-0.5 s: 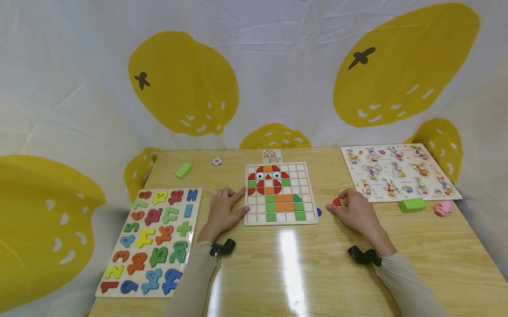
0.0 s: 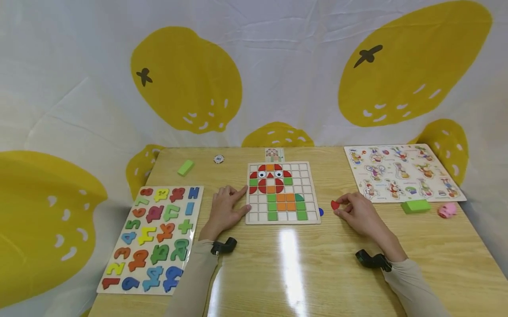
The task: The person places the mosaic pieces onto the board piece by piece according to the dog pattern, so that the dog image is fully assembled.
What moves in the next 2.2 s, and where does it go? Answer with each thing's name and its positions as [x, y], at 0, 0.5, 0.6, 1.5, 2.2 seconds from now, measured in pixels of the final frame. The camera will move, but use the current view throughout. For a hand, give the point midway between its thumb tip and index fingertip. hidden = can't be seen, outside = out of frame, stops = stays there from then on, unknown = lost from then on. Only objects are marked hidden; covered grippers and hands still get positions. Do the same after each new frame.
red quarter-circle mosaic piece: [335, 205] [321, 197] [313, 193] [289, 188] [288, 188]
right hand: [338, 208] [325, 198] [316, 193] [291, 189] [323, 214]

